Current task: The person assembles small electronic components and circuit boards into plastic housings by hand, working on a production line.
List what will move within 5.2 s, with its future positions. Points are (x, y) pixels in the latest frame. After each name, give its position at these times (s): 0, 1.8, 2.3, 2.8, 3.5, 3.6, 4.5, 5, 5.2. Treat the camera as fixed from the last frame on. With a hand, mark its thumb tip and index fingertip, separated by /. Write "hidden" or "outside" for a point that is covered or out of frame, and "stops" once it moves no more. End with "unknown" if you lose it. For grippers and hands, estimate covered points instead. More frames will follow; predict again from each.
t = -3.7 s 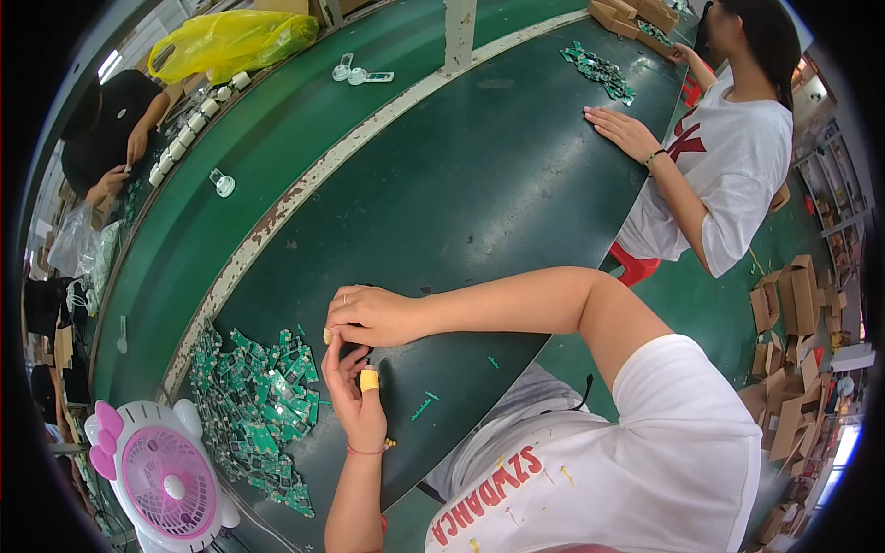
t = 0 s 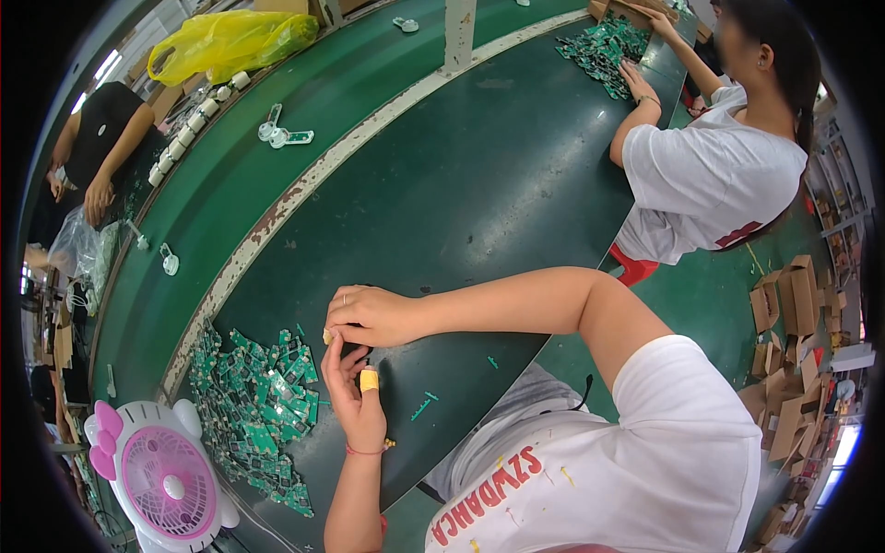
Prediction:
right hand: (339, 337)/(335, 337) (338, 336)/(334, 336) (338, 337)/(334, 337) (339, 337)/(335, 337) (488, 78)/(496, 54) (499, 81)/(509, 59) (362, 306)/(325, 263) (344, 312)/(320, 288) (345, 313)/(321, 290)

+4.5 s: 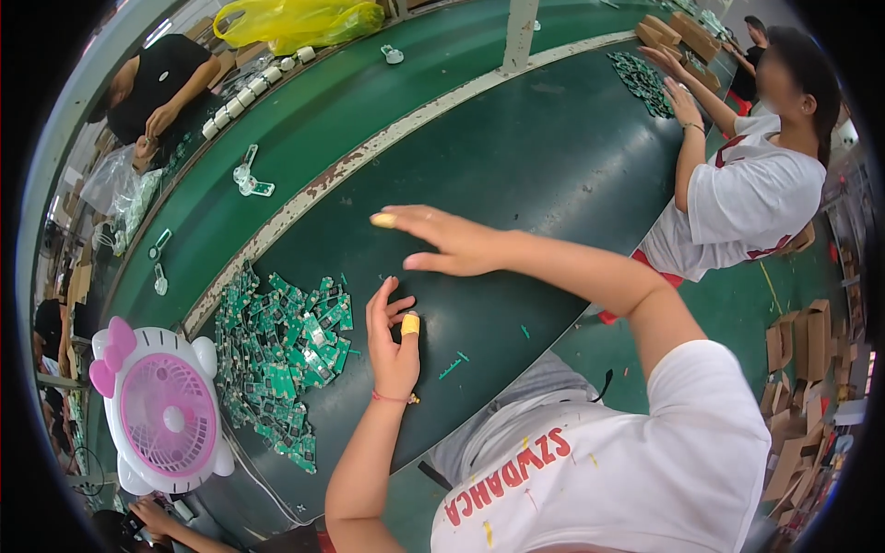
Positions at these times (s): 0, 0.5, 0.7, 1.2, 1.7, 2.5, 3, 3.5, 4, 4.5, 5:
pile of green circuit boards: (640, 82) (640, 82) (640, 82) (640, 82) (640, 82) (640, 82) (640, 82) (577, 68) (581, 79) (589, 87) (588, 86)
left hand: (410, 320)/(391, 281) (411, 322)/(390, 282) (411, 322)/(392, 283) (409, 327)/(394, 283) (407, 328)/(392, 285) (401, 329)/(386, 287) (409, 333)/(392, 298) (418, 345)/(405, 320) (417, 339)/(405, 316) (417, 332)/(410, 305) (410, 314)/(409, 290)
right hand: (410, 262)/(382, 217) (389, 269)/(370, 243) (391, 270)/(370, 246) (553, 95)/(564, 81) (530, 117)/(539, 101) (553, 90)/(551, 89) (635, 80)/(639, 86) (612, 72)/(612, 72) (598, 65)/(594, 64) (559, 73)/(561, 65) (482, 158)/(469, 140)

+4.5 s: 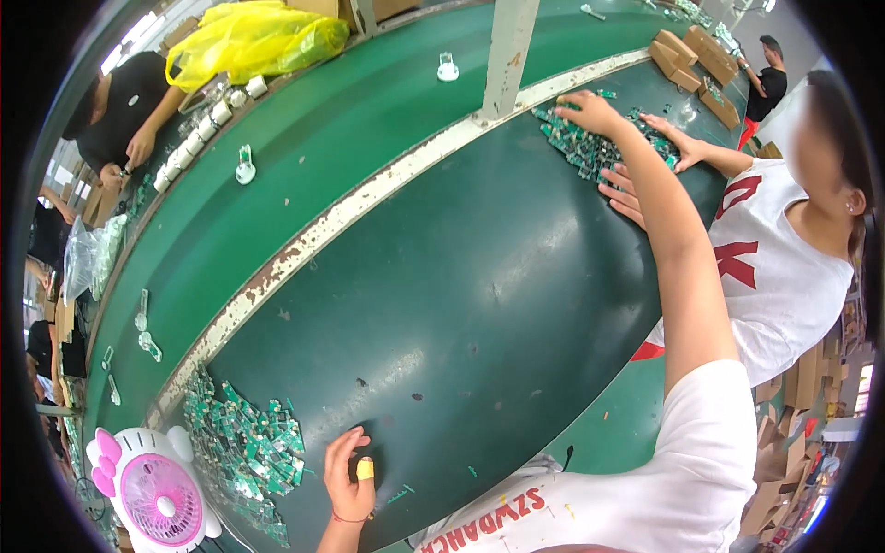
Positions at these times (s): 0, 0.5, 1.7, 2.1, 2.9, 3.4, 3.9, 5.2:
left hand: (367, 458)/(358, 433) (358, 443)/(354, 426) (305, 437)/(302, 424) (223, 405)/(217, 390) (503, 272)/(494, 260) (299, 377)/(286, 357) (438, 467)/(441, 464) (399, 458)/(402, 454)
right hand: (556, 112)/(559, 98) (440, 266)/(423, 242) (364, 391)/(357, 380) (359, 381)/(353, 374) (359, 388)/(350, 377) (359, 383)/(358, 382) (363, 390)/(360, 386) (374, 396)/(366, 390)

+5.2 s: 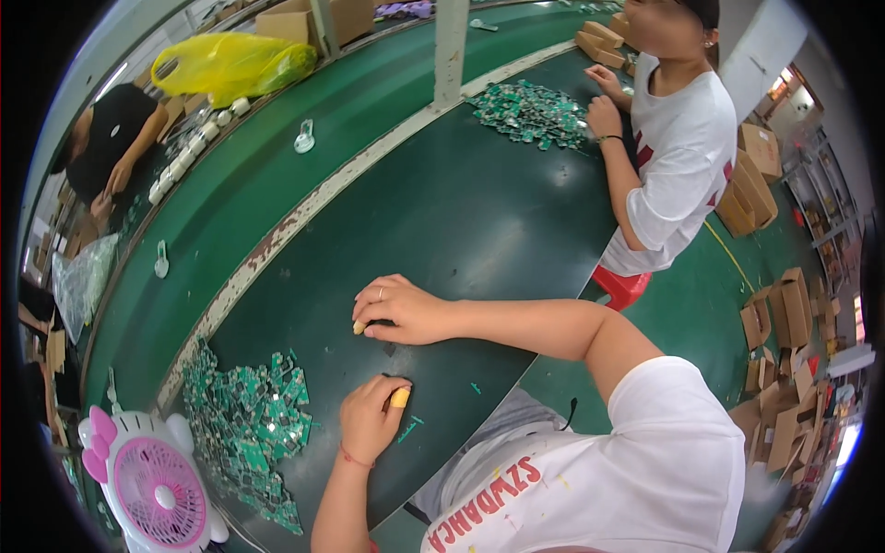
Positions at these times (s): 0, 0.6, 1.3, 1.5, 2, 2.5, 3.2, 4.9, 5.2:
small green circuit board: hidden hidden hidden hidden hidden hidden (364, 385) (337, 390) (338, 380)
left hand: (402, 395)/(405, 388) (286, 360)/(277, 349) (285, 430)/(271, 426) (236, 379)/(225, 372) (252, 412)/(247, 409) (239, 423)/(235, 414) (355, 392)/(353, 388) (344, 393)/(336, 382) (339, 393)/(338, 381)
right hand: (371, 335)/(363, 330) (377, 313)/(367, 310) (373, 312)/(365, 309) (372, 313)/(364, 310) (372, 310)/(362, 305) (370, 327)/(362, 324) stops

